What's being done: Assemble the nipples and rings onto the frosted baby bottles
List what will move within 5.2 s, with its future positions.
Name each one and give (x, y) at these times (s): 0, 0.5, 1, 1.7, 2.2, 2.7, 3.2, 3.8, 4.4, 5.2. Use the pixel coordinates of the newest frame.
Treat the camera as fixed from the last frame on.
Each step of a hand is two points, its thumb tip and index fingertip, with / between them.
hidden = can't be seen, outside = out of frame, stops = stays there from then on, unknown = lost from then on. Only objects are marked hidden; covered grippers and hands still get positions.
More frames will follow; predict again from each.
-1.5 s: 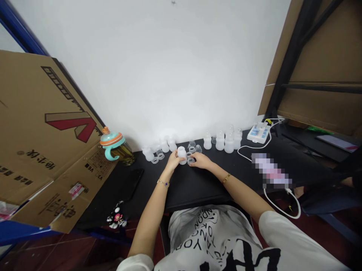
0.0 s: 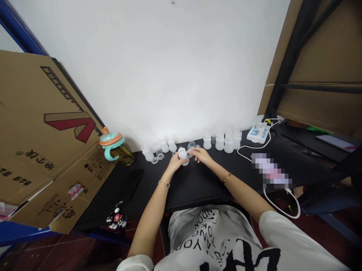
left hand: (189, 160)/(185, 155) (187, 151)/(187, 153) (188, 151)/(187, 152) (188, 152)/(186, 152) (187, 155)/(183, 150) (188, 157)/(184, 150) (189, 158)/(185, 151) (189, 160)/(186, 151) stops

